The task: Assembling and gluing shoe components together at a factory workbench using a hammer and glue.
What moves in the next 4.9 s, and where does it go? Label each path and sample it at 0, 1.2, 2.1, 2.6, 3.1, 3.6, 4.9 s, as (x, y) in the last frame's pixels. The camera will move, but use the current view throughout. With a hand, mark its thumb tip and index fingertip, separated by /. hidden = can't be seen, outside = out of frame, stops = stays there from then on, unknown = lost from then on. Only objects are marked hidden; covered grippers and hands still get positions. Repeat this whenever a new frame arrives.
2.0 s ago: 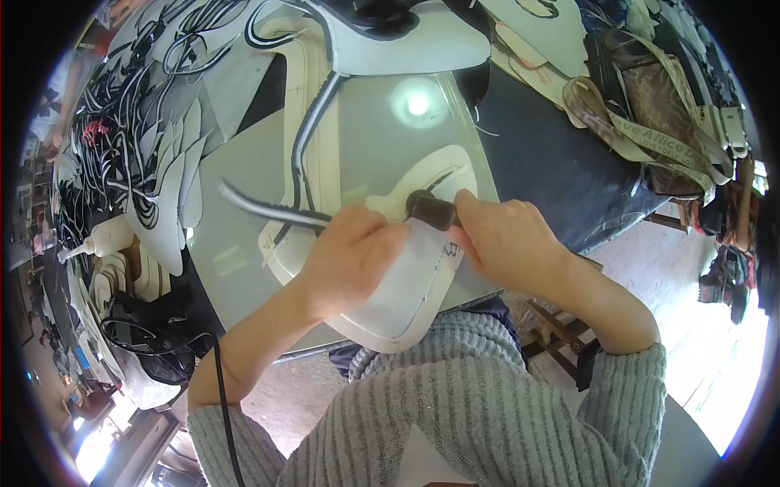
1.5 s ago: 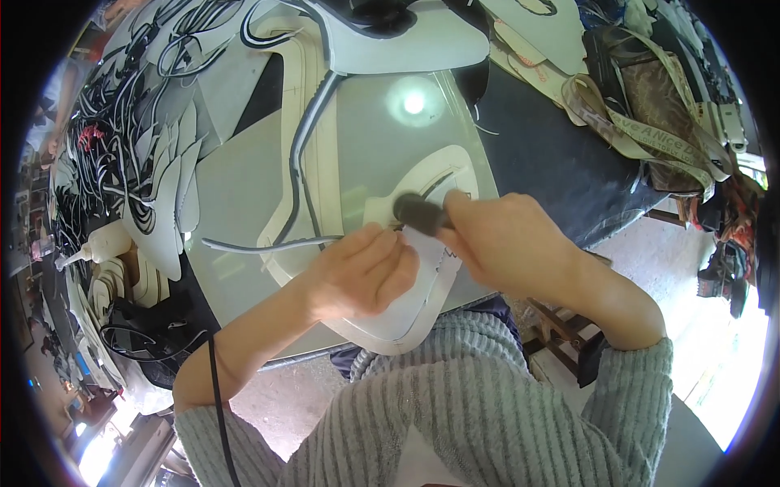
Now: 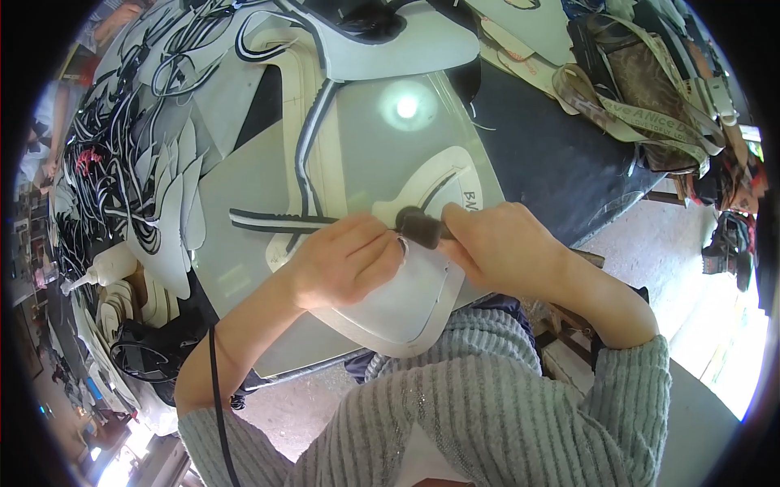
hammer with dark metal head and wooden handle: (423, 228) (495, 105) (404, 194) (420, 236) (518, 195) (454, 177) (452, 261)
cream template marked BNSTEVE3 with striped-trim shoe upper: (392, 290) (409, 278) (338, 327) (307, 354) (375, 281) stops
left hand: (383, 252)/(391, 245) (434, 315)/(416, 273) (342, 316)/(312, 295) (323, 338)/(289, 336) (422, 285)/(405, 252) (417, 280)/(386, 248) (427, 303)/(426, 294)
right hand: (439, 245)/(466, 233) (488, 131)/(488, 134) (405, 232)/(417, 210) (411, 310)/(401, 284) (496, 246)/(502, 226) (457, 261)/(457, 219) (462, 282)/(486, 270)

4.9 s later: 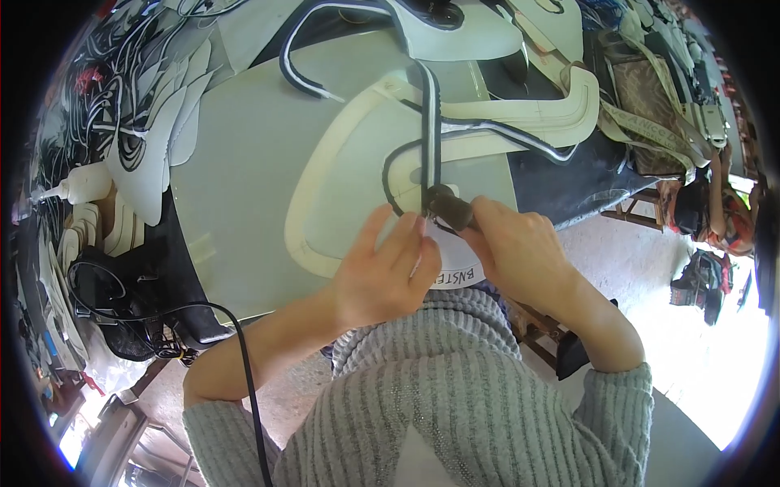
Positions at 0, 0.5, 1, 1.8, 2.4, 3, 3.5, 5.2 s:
hammer with dark metal head and wooden handle: (452, 209) (440, 220) (443, 230) (443, 244) (502, 199) (481, 183) (476, 208) (509, 159)
cream template marked BNSTEVE3 with striped-trim shoe upper: (363, 219) (366, 219) (372, 226) (372, 216) (398, 219) (397, 224) (393, 226) (428, 218)
left hand: (419, 253)/(421, 241) (416, 257)/(421, 245) (396, 233)/(397, 215) (402, 248)/(403, 241) (425, 232)/(410, 191) (390, 237)/(417, 225) (395, 237)/(412, 225) (408, 228)/(404, 180)
right hand: (461, 231)/(485, 223) (453, 239)/(478, 232) (460, 247)/(480, 239) (455, 262)/(480, 258) (486, 225)/(484, 218) (479, 209)/(496, 213) (462, 234)/(490, 235) (505, 178)/(507, 176)

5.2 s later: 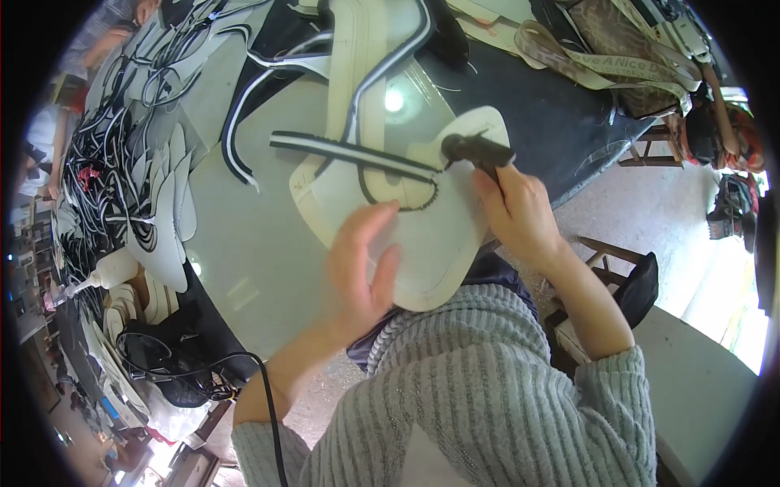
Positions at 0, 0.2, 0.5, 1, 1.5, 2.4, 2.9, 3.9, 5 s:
hammer with dark metal head and wooden handle: (480, 152) (462, 118) (468, 131) (437, 174) (453, 172) (509, 9) (439, 60) (408, 188) (398, 248)
cream template marked BNSTEVE3 with striped-trim shoe upper: (408, 237) (400, 207) (402, 211) (399, 219) (393, 212) (419, 220) (440, 305) (407, 252) (407, 258)
left hand: (394, 251)/(373, 209) (374, 201)/(373, 155) (370, 209)/(393, 192) (370, 222)/(393, 194) (348, 170)/(335, 131) (258, 238)/(215, 210) (172, 206)/(158, 195) (395, 266)/(380, 250) (390, 272)/(387, 266)
right hand: (480, 174)/(484, 170) (466, 143)/(481, 147) (464, 157)/(483, 168) (442, 194)/(468, 197) (456, 190)/(478, 190) (476, 70)/(498, 52) (458, 129)/(467, 101) (424, 210)/(439, 194) (420, 257)/(450, 237)

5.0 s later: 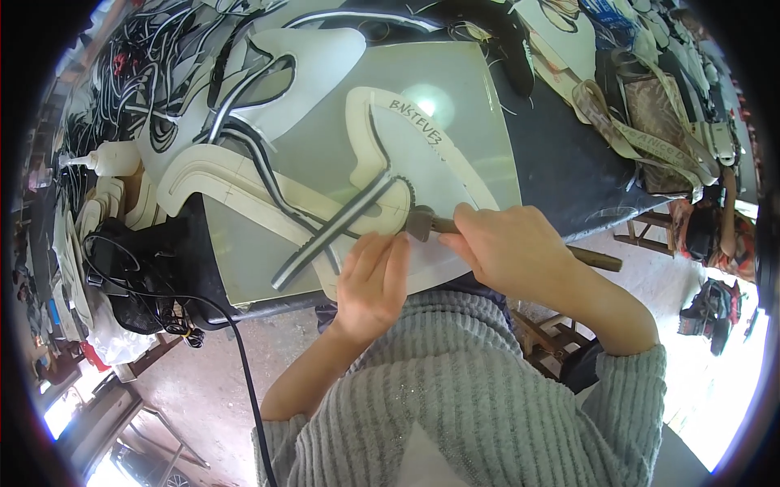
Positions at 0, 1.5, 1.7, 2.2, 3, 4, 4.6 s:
hammer with dark metal head and wooden handle: (424, 224) (474, 194) (475, 187) (457, 208) (446, 219) (412, 227) (414, 218)
cream template marked BNSTEVE3 with striped-trim shoe upper: (427, 237) (448, 222) (445, 221) (449, 224) (447, 223) (454, 214) (454, 215)
left hand: (403, 247)/(406, 238) (409, 230)/(415, 200) (408, 239)/(421, 215) (400, 221)/(401, 198) (384, 227)/(399, 214) (367, 235)/(377, 214) (357, 220)/(367, 212)
right hand: (444, 238)/(474, 229) (480, 215)/(504, 223) (478, 211)/(505, 218) (471, 228)/(492, 228) (458, 237)/(487, 237) (429, 247)/(460, 246) (426, 237)/(461, 234)

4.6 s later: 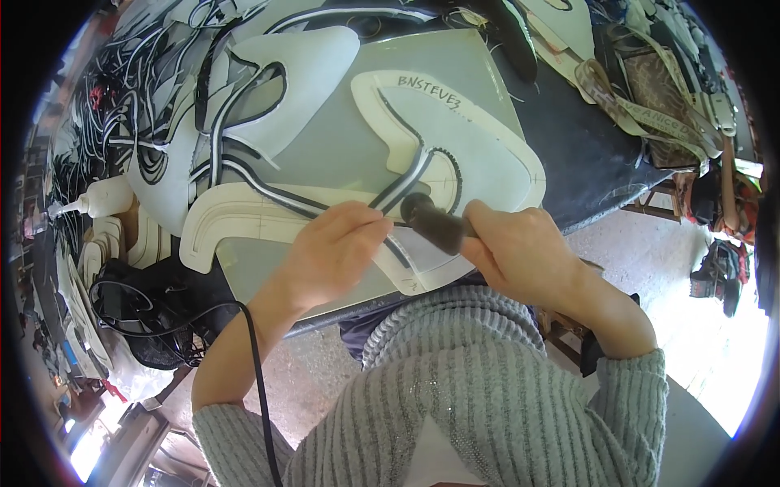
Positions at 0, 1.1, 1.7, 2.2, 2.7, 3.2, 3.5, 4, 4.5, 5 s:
hammer with dark metal head and wooden handle: (435, 224) (418, 222) (411, 223) (395, 221) (403, 211) (493, 94) (512, 116) (598, 238) (643, 184) (412, 119)
cream template marked BNSTEVE3 with striped-trim shoe upper: (472, 213) (477, 210) (474, 208) (474, 205) (469, 206) (472, 226) (469, 219) (442, 345) (402, 268) (411, 275)
left hand: (374, 231)/(385, 224) (364, 245)/(371, 232) (356, 241)/(368, 228) (350, 226)/(353, 214) (340, 219)/(345, 198) (340, 221)/(338, 206) (351, 305)/(345, 311) (324, 387)/(298, 349) (321, 196)/(310, 161) (373, 182)/(349, 142)
right hand: (451, 244)/(483, 235) (433, 241)/(468, 231) (427, 240)/(463, 232) (410, 239)/(447, 229) (419, 229)/(457, 220) (476, 138)/(494, 122) (516, 140)/(540, 145) (573, 268)/(564, 264) (624, 196)/(609, 211) (431, 135)/(454, 129)

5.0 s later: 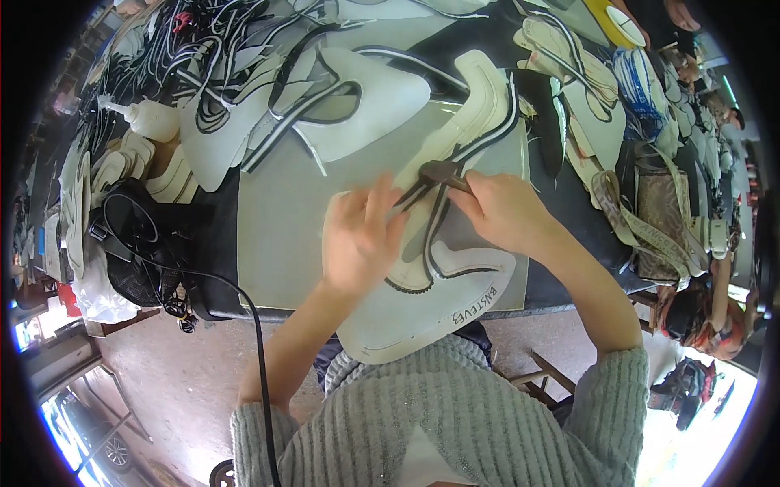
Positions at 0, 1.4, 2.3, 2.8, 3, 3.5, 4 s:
hammer with dark metal head and wooden handle: (446, 177) (437, 190) (432, 176) (440, 189) (440, 186) (428, 191) (433, 187)
left hand: (397, 216)/(392, 177) (400, 206)/(390, 172) (400, 205)/(410, 190) (397, 203)/(388, 174) (396, 203)/(397, 181) (389, 209)/(387, 188) (394, 212)/(402, 194)

